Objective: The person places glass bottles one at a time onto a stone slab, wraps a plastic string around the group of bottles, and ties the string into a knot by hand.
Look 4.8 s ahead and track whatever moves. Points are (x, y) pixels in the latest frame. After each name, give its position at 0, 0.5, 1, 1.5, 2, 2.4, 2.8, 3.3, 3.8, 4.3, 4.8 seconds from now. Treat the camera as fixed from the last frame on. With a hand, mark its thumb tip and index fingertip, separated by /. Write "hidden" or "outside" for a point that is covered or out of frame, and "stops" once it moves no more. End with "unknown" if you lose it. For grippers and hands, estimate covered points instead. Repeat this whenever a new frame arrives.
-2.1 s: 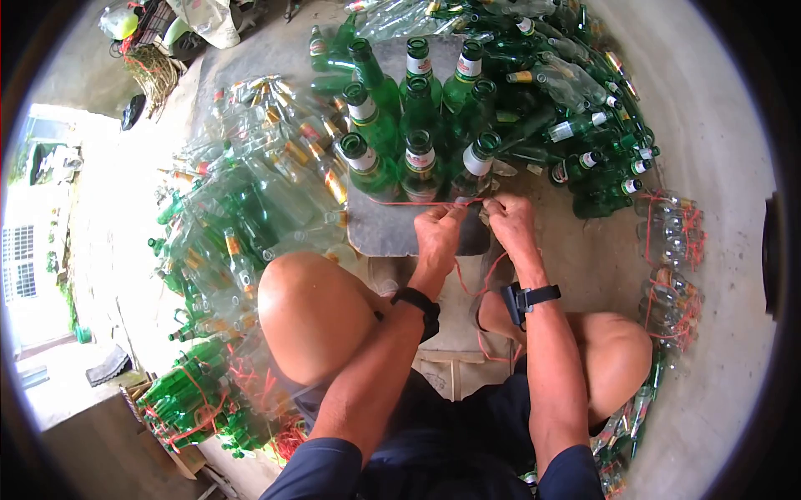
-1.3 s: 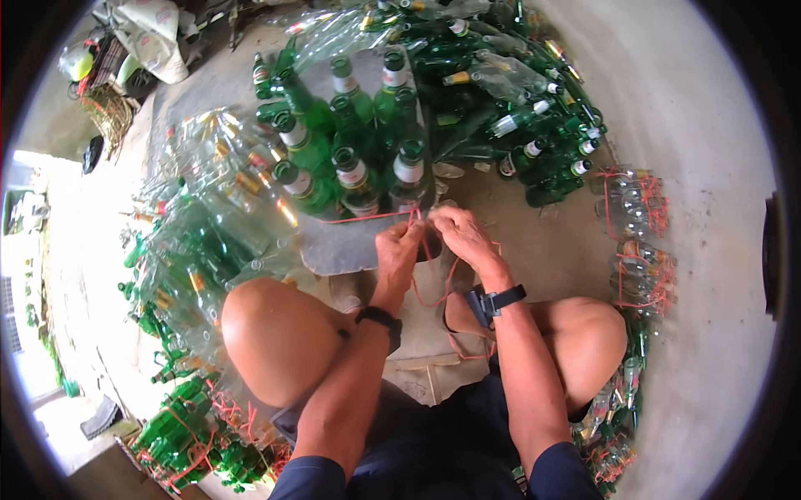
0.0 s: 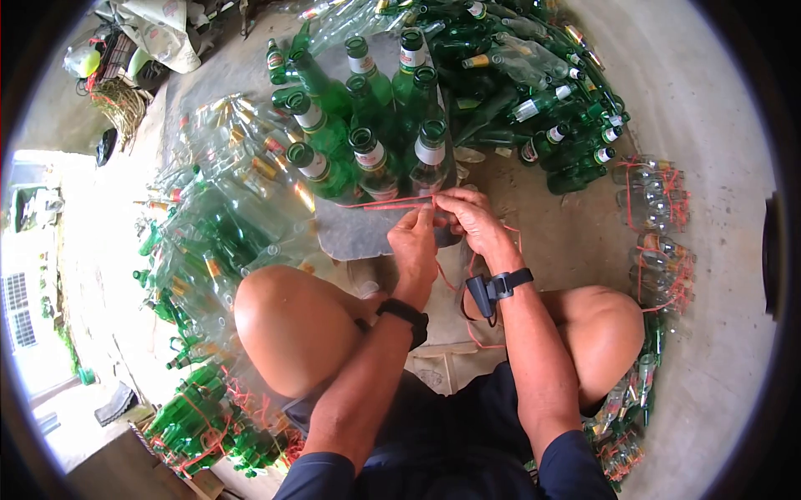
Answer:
red plastic string: (428, 203) (436, 199) (442, 197) stops

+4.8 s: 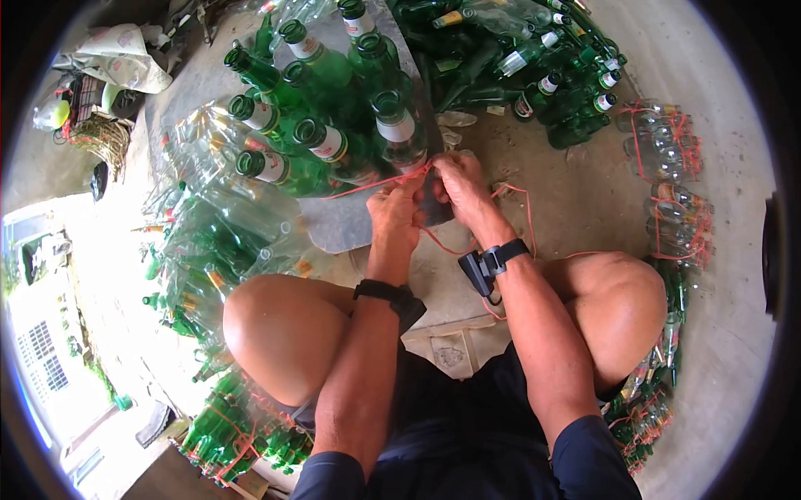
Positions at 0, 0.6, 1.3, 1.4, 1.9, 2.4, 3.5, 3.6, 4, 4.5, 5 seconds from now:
red plastic string: (422, 174) (420, 173) (416, 175) (417, 176) (415, 183) (442, 187) (430, 182) stops
left hand: (419, 174)/(412, 181) (413, 177)/(410, 183) (409, 181)/(410, 195) (409, 182)/(411, 196) (406, 189)/(416, 193) (410, 183)/(416, 172) (335, 143)/(317, 107) (338, 139)/(321, 108) (344, 141)/(319, 122) (351, 151)/(324, 130) (355, 167)/(332, 145)
right hand: (435, 156)/(429, 167) (436, 153)/(427, 163) (436, 154)/(428, 161) (431, 154)/(425, 161) (425, 196)/(417, 227) (470, 188)/(479, 193) (563, 96)/(570, 92) (514, 43)/(522, 39) (296, 22)/outside (302, 45)/(309, 24) (307, 36)/(314, 12)

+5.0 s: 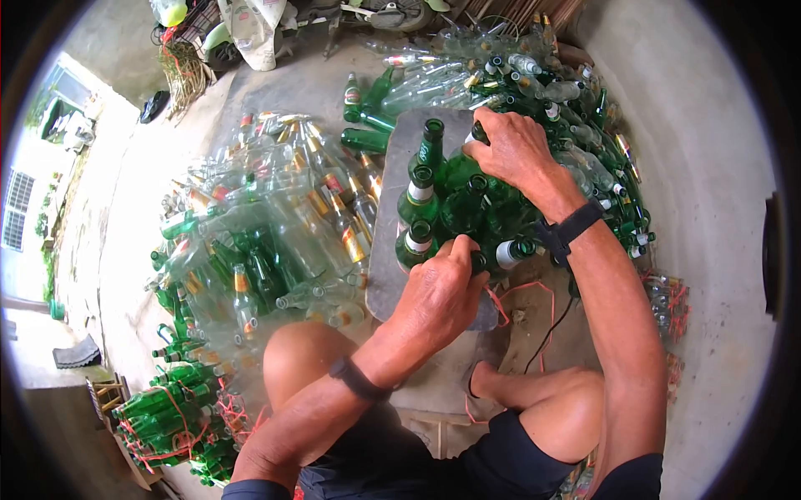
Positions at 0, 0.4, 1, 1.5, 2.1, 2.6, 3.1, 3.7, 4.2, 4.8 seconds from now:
left hand: (480, 276)/(471, 251) (478, 282)/(471, 257) (475, 281)/(470, 257) (477, 281)/(470, 258) (471, 283)/(461, 257) (474, 275)/(461, 232) (475, 264)/(483, 200) (483, 262)/(490, 204) stops
right hand: (474, 144)/(488, 128) (474, 143)/(487, 127) (480, 132)/(498, 120) (463, 209)/(480, 196) (463, 227)/(474, 216) (454, 211)/(473, 211) (470, 210)/(475, 213) (586, 175)/(584, 182) (623, 283)/(634, 271) (614, 293)/(620, 293)

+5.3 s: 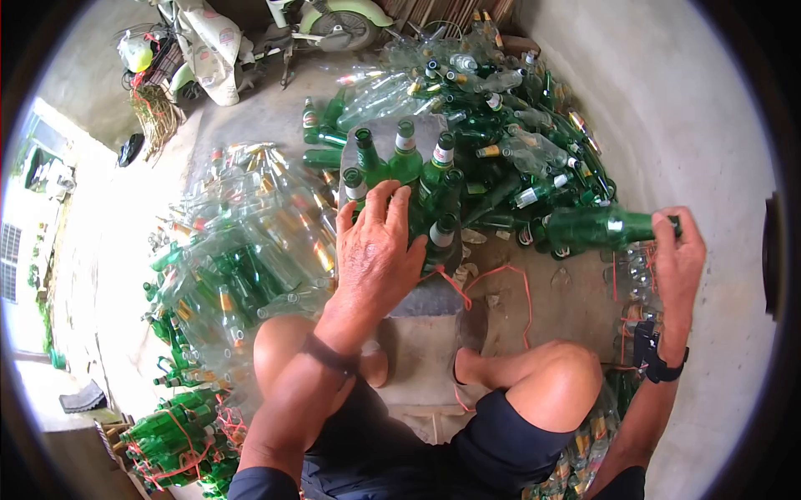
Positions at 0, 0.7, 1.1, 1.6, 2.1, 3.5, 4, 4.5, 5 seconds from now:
green glass bottle without label: (598, 229) (416, 129) (398, 145) (400, 145) (406, 172) stops
left hand: (415, 240)/(403, 187) (415, 242)/(404, 189) (414, 244)/(406, 191) (413, 244)/(405, 191) (412, 244)/(404, 191) (418, 247)/(408, 192) (412, 251)/(402, 198) (414, 251)/(409, 212) (429, 262)/(438, 232)
right hand: (658, 214)/(658, 225) (446, 77)/(477, 94) (414, 101)/(438, 108) (397, 104)/(420, 105) (400, 146)/(416, 144) (402, 152)/(418, 151) (443, 148)/(452, 153) (496, 278)/(495, 266) (457, 301)/(460, 306)

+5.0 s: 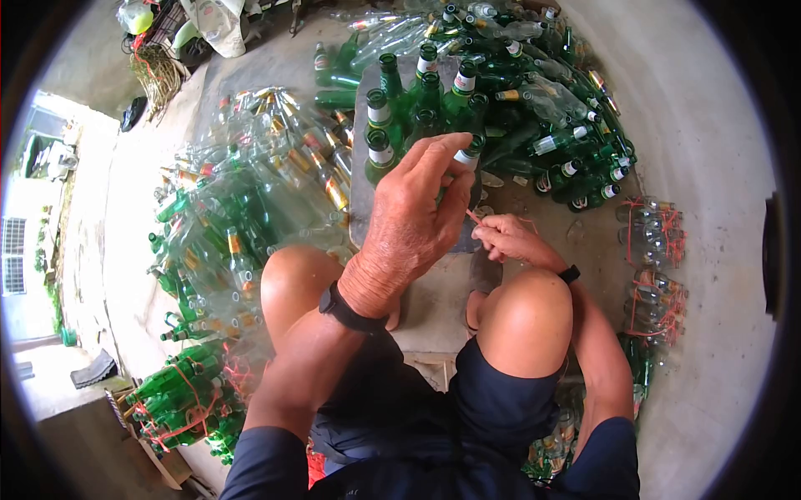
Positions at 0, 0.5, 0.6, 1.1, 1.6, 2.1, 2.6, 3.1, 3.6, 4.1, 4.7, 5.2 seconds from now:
red plastic string: (477, 220) (496, 194) (494, 187) (476, 159) (465, 146) (534, 188) (484, 164) (483, 166) (484, 172) (489, 213) (533, 186) (538, 166)
left hand: (458, 176)/(469, 143) (472, 188)/(461, 137) (475, 188)/(459, 139) (481, 176)/(457, 136) (474, 165)/(463, 139) (476, 165)/(459, 137) (475, 165)/(459, 139) (474, 173)/(454, 138) (468, 213)/(473, 164) (476, 211)/(477, 201) (460, 201)/(459, 194) (442, 192)/(445, 197)
right hand: (477, 237)/(480, 243) (515, 187)/(522, 201) (511, 179)/(530, 188) (487, 145)/(507, 147) (470, 126)/(486, 126) (480, 124)/(501, 129) (494, 159)/(505, 163) (502, 182)/(504, 181) (508, 201)/(507, 200) (505, 222)/(524, 225) (618, 190)/(624, 196) (662, 153)/(674, 164)

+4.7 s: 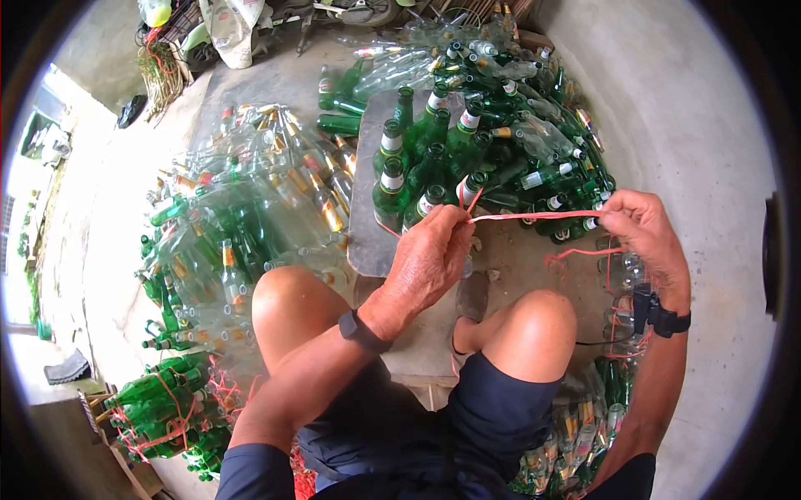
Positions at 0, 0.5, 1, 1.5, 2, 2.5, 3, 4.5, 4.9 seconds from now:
red plastic string: (532, 216) (540, 201) (497, 123) (401, 81) (394, 99) (396, 102) (396, 106) (488, 129) (486, 136)
left hand: (465, 228)/(464, 221) (453, 219)/(453, 224) (419, 204)/(430, 218) (392, 199)/(410, 211) (385, 192)/(401, 201) (386, 186)/(402, 196) (385, 185)/(402, 197) (475, 225)/(452, 186) (472, 193)/(467, 182)
right hand: (603, 220)/(608, 225) (642, 187)/(652, 196) (580, 118)/(583, 137) (452, 63)/(461, 70) (435, 76)/(449, 82) (456, 95)/(467, 100) (471, 102)/(468, 110) (502, 154)/(502, 157) (495, 162)/(497, 166)

